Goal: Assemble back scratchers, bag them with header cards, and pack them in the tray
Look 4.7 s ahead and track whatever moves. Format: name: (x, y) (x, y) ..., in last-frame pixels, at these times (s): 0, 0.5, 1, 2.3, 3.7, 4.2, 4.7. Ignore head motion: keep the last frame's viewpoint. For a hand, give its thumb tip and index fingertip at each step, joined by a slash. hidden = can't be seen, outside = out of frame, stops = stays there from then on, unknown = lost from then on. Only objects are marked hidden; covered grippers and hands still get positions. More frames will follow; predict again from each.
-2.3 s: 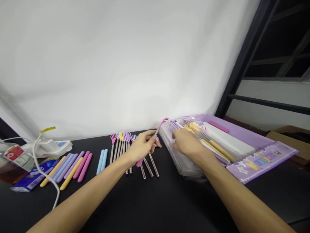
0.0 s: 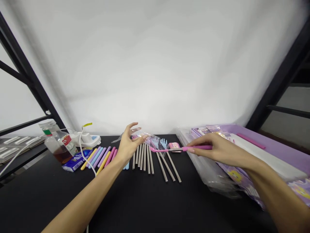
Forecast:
pink back scratcher: (181, 149) (183, 144) (166, 141) (154, 138) (159, 145) (164, 166) (166, 184)
clear plastic bag: (138, 137) (137, 137) (153, 137) (154, 138) (157, 142) (163, 168) (168, 185)
left hand: (149, 136)/(139, 124) (148, 136)/(139, 127) (155, 136)/(148, 128) (164, 141)/(159, 136) (164, 155)/(161, 130) (148, 133)/(142, 126) (160, 146)/(151, 127)
right hand: (188, 150)/(188, 152) (190, 143)/(188, 142) (177, 145)/(171, 142) (166, 166)/(166, 153) (164, 159)/(169, 162) (173, 178)/(176, 180) (169, 136)/(170, 136)

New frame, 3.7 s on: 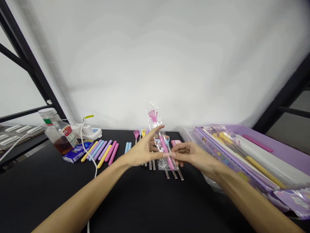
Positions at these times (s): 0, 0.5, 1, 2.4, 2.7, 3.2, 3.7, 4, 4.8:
pink back scratcher: (163, 141) (168, 163) (169, 181) (165, 189) (165, 188) (166, 191) (166, 193) (166, 196) (166, 199)
clear plastic bag: (161, 138) (167, 165) (171, 183) (167, 187) (167, 187) (168, 188) (167, 190) (168, 192) (168, 194)
pink header card: (176, 143) (176, 143) (176, 143) (176, 143) (176, 143) (178, 141) (174, 131) (172, 132) (172, 134)
left hand: (169, 152)/(165, 126) (152, 128)/(146, 122) (163, 143)/(155, 123) (167, 152)/(162, 125) (166, 149)/(161, 126) (165, 149)/(161, 126) (168, 153)/(162, 124) (170, 158)/(165, 126) (170, 159)/(165, 127)
right hand: (168, 156)/(173, 160) (177, 176)/(180, 178) (173, 133)/(175, 133) (172, 127)/(172, 133) (177, 152)/(172, 138) (178, 144)/(173, 136) (174, 131)/(166, 130) (173, 133)/(173, 130) (172, 132)/(176, 133)

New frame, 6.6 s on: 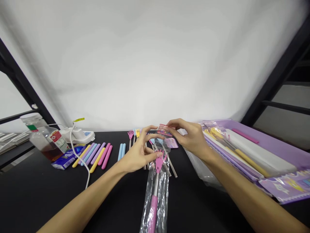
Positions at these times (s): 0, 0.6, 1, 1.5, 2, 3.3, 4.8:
pink back scratcher: (155, 195) (156, 195) (156, 194) (160, 189) (189, 145) hidden (220, 135)
clear plastic bag: (156, 192) (158, 192) (158, 192) (162, 187) (189, 145) hidden (220, 135)
pink header card: (165, 131) (162, 135) (161, 140) (158, 137) (157, 111) hidden (200, 120)
telescopic rod with blue claw: (169, 160) (169, 160) (169, 160) (169, 160) (169, 160) (169, 160) (163, 153)
left hand: (163, 153)/(158, 128) (162, 153)/(157, 127) (162, 152)/(155, 125) (160, 148)/(150, 122) (166, 118)/(154, 99) (166, 133)/(168, 134) (123, 148)/(124, 145)
right hand: (168, 128)/(168, 127) (162, 133)/(162, 129) (162, 134)/(162, 127) (163, 132)/(163, 139) (180, 137)/(185, 133) (177, 126)/(175, 124) (162, 154)/(161, 147)

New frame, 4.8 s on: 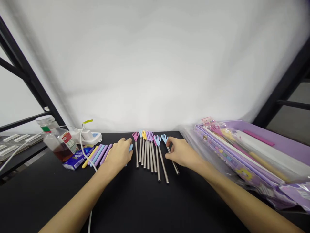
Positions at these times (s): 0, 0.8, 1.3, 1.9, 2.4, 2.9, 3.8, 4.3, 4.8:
telescopic rod with blue claw: (171, 155) (174, 137) (183, 125) (183, 125) (181, 128) (178, 134) (175, 139) (173, 147) (171, 148)
light blue handle grip: (129, 152) (142, 140) (150, 149) (151, 147) (153, 148) (145, 144) (149, 149) stops
left hand: (130, 150)/(131, 146) (145, 140)/(147, 134) (158, 145)/(162, 138) (157, 145)/(159, 147) (162, 144)/(162, 152) (151, 145)/(151, 141) (161, 147)/(161, 151) (159, 151)/(161, 146) (157, 152)/(159, 146)
right hand: (170, 156)/(168, 149) (171, 136)/(176, 120) (180, 122)/(185, 121) (179, 125)/(182, 124) (172, 133)/(172, 131) (179, 134)/(181, 135) (171, 142)/(170, 142) (169, 152)/(171, 154) (167, 150)/(169, 153)

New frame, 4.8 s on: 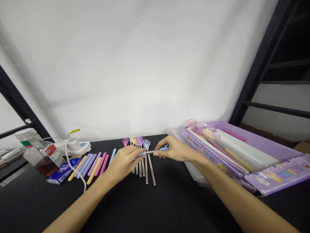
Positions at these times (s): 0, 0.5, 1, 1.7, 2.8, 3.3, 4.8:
telescopic rod with blue claw: (155, 151) (154, 149) (152, 141) (166, 127) (169, 128) (173, 129) (159, 130)
light blue handle grip: (136, 156) (135, 155) (133, 151) (104, 141) (95, 144) (93, 142) (124, 146)
left hand: (144, 157)/(147, 151) (145, 153)/(148, 150) (145, 148)/(146, 144) (117, 139)/(117, 139) (126, 138)/(130, 135) (120, 138)/(123, 136) (141, 142)/(142, 142)
right hand: (153, 154)/(155, 156) (154, 153)/(153, 151) (149, 139)/(151, 142) (205, 115)/(202, 116) (200, 116)/(193, 120) (214, 118)/(206, 120) (165, 125)/(168, 127)

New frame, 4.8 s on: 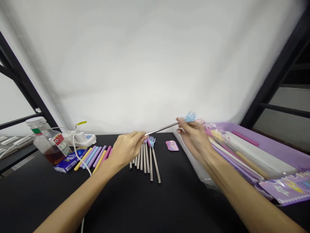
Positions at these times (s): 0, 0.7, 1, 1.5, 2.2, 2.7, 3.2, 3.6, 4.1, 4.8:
telescopic rod with blue claw: (168, 127) (167, 124) (173, 124) (162, 123) (159, 127) (170, 120) (170, 122) (159, 125) (158, 129) (181, 119)
light blue handle grip: (130, 140) (111, 133) (94, 133) (106, 125) (127, 140) (97, 134) (98, 130) (113, 130) (134, 141) (97, 130)
left hand: (148, 138)/(148, 138) (127, 133)/(129, 134) (107, 132)/(108, 135) (118, 129)/(121, 128) (145, 135)/(145, 140) (114, 130)/(114, 129) (115, 128)/(114, 128) (134, 130)/(135, 129) (154, 137)/(150, 149) (114, 128)/(116, 127)
right hand: (174, 121)/(177, 124) (199, 116)/(198, 119) (232, 112)/(225, 114) (198, 117)/(196, 121) (166, 119)/(165, 124) (221, 105)/(216, 108) (223, 109)/(215, 114) (177, 119)/(175, 124) (154, 129)/(149, 134) (240, 105)/(232, 109)

